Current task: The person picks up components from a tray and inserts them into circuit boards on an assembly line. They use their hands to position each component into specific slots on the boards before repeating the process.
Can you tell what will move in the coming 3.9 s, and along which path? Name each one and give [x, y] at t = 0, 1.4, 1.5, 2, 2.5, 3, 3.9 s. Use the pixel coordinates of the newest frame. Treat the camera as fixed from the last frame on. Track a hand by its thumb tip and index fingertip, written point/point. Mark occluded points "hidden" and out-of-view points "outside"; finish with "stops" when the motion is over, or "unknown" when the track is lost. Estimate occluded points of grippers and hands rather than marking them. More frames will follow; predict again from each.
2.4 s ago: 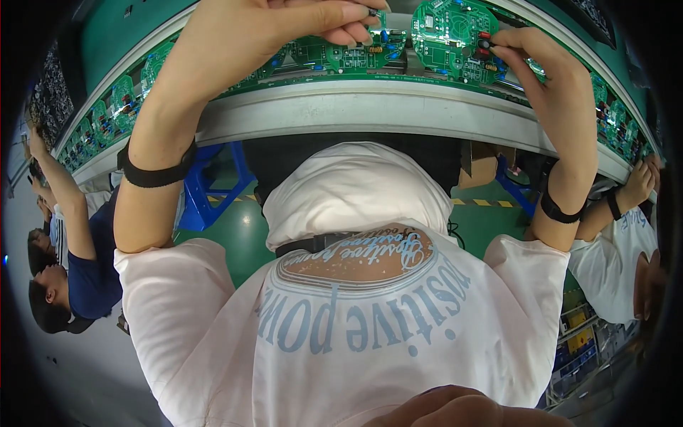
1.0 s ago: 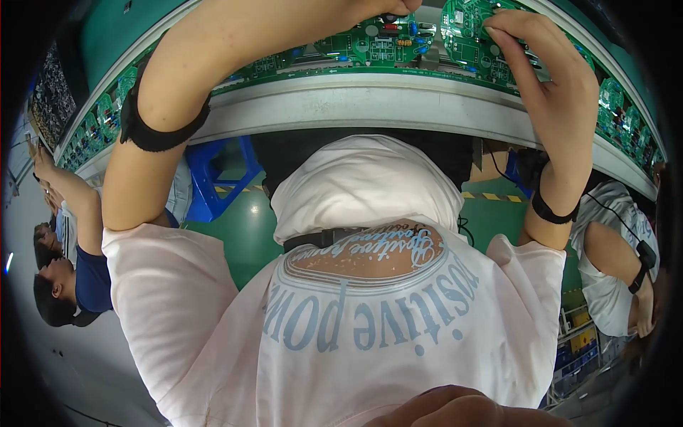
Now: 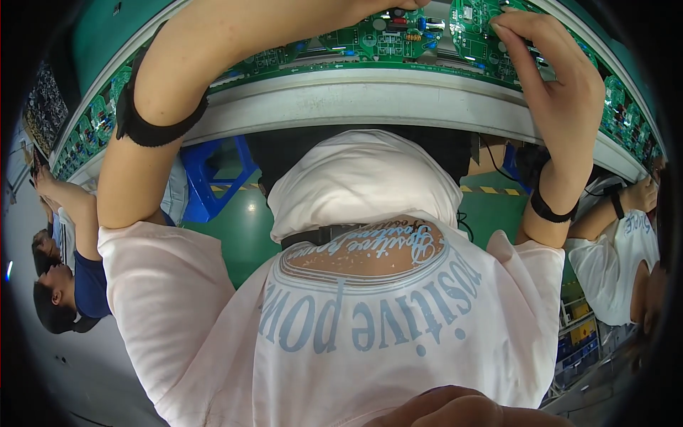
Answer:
right hand: [504, 38]/[506, 32] outside unknown

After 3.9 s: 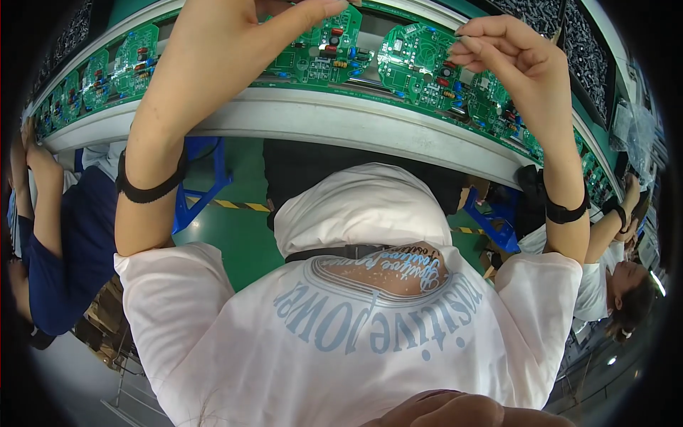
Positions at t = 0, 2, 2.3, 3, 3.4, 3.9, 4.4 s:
small black capacitor: hidden hidden [549, 34] [515, 75] [468, 94] hidden hidden
left hand: [332, 7]/[339, 1] [325, 10]/[325, 1] [323, 7]/outside [334, 8]/outside outside unknown

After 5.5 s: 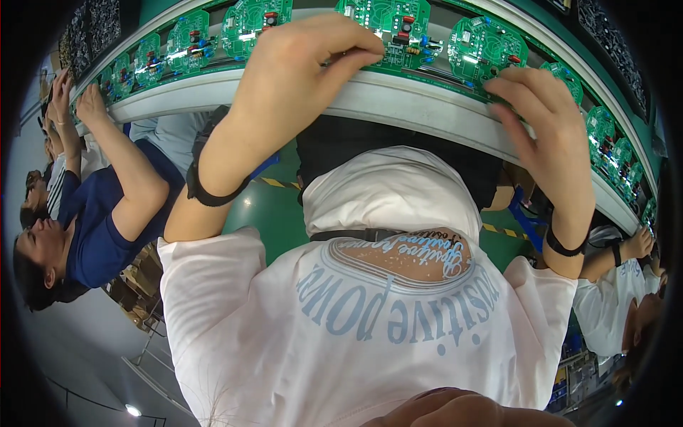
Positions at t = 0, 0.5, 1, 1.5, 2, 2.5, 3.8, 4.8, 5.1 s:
small black capacitor: hidden hidden hidden hidden [601, 91] [517, 64] hidden hidden hidden
small black capacitor: hidden hidden hidden hidden hidden hidden hidden [447, 22] [451, 38]
left hand: [362, 64]/[371, 49] [365, 62]/[373, 51] [390, 62]/[397, 49] unknown

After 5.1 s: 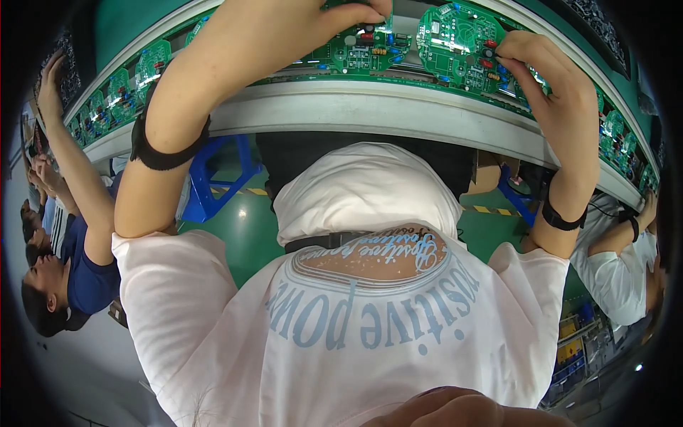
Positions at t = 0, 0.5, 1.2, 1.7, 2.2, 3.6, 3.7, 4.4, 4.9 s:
green circuit board: [350, 45] [350, 45] [350, 45] [350, 45] [245, 37] [262, 33] stops
left hand: [375, 10]/[382, 2] [378, 20]/[382, 12] [387, 18]/[382, 15] [376, 19]/[377, 13] [269, 91]/[246, 51] unknown
right hand: [510, 64]/[509, 50] [513, 66]/[513, 54] [517, 67]/[518, 54] [519, 65]/[519, 53] [569, 87]/[568, 74] unknown

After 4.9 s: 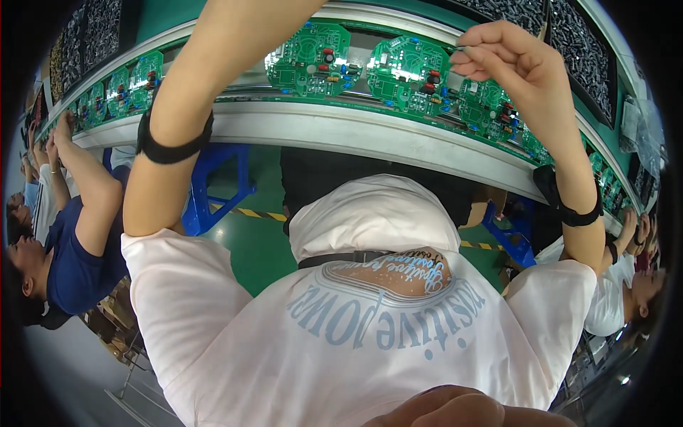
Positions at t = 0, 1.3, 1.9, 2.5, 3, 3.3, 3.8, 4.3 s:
left hand: outside [330, 22]/[348, 15] [317, 23]/[320, 22] [330, 29]/[327, 21] [340, 33]/[337, 25] outside unknown
right hand: [474, 53]/[459, 45] [444, 55]/[439, 44] [487, 9]/outside unknown

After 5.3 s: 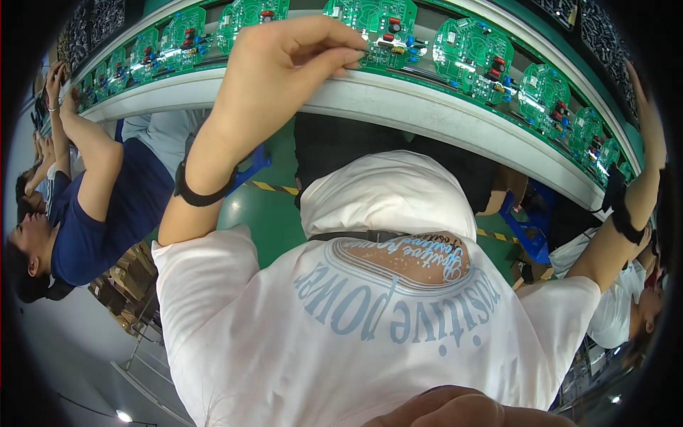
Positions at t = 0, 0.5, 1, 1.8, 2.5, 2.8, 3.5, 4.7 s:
small black capacitor: hidden hidden hidden [571, 87] [509, 78] [512, 76] hidden hidden
left hand: [349, 69]/[354, 54] [348, 63]/[353, 53] [348, 63]/[357, 54] [599, 35]/[594, 28] unknown

